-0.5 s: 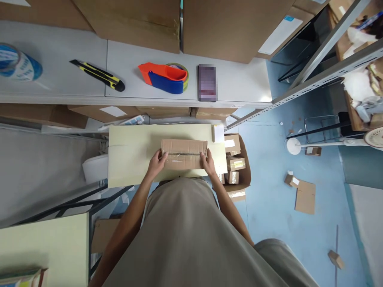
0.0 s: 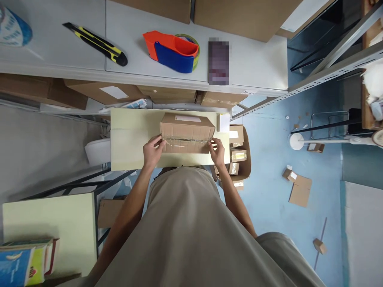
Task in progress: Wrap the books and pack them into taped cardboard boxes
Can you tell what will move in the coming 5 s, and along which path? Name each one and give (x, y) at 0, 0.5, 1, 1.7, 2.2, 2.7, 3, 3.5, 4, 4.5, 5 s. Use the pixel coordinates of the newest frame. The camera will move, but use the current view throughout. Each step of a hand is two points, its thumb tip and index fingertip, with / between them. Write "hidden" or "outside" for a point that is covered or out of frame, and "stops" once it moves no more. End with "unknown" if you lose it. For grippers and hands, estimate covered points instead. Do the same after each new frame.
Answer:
cardboard box with white label: (187, 133) (179, 134) (176, 133) stops
orange and blue tape dispenser: (172, 52) (172, 52) (172, 52) (174, 112) (184, 152) (205, 162) (215, 166) (213, 168) (224, 156) (222, 150) (220, 148)
left hand: (165, 142)/(165, 138) (161, 153)/(161, 150) (142, 130)/(148, 128) (154, 145)/(157, 140) (176, 167)/(178, 166) (200, 160)/(196, 149) (207, 166)/(206, 159) (205, 165)/(205, 164) (188, 157)/(186, 157) (186, 151)/(186, 153) (181, 147)/(177, 148)
right hand: (209, 143)/(209, 141) (198, 150)/(198, 146) (193, 105)/(195, 90) (162, 123)/(172, 118) (177, 160)/(180, 156) unknown

